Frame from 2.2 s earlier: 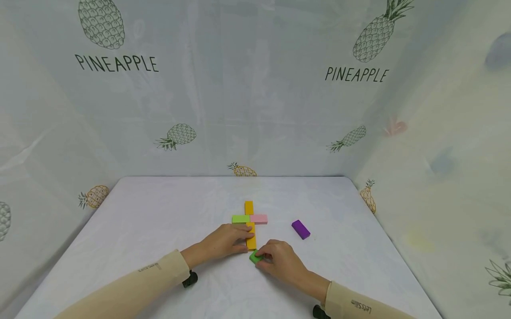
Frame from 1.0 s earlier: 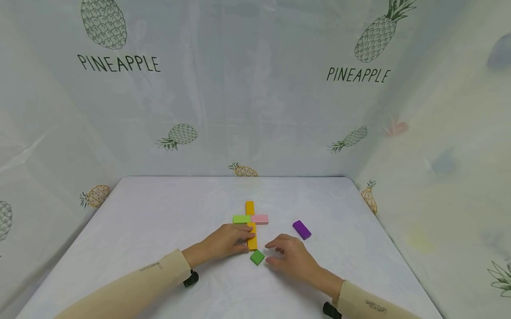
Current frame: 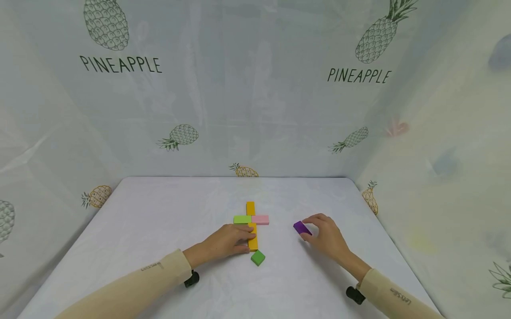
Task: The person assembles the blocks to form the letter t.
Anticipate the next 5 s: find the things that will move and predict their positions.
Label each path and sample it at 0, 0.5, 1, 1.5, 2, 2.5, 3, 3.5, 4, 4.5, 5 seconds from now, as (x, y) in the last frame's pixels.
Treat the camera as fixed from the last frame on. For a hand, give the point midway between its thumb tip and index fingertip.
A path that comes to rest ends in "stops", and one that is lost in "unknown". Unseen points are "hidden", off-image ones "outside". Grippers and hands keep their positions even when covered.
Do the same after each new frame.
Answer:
purple rectangular block: (303, 229) (303, 229) (303, 230) (303, 230) (302, 230) (302, 230) (299, 233) (291, 239) (288, 245) (286, 252) (282, 256)
right hand: (305, 233) (306, 235) (305, 236) (305, 236) (305, 236) (305, 236) (304, 238) (297, 245) (292, 251) (289, 258) (286, 264)

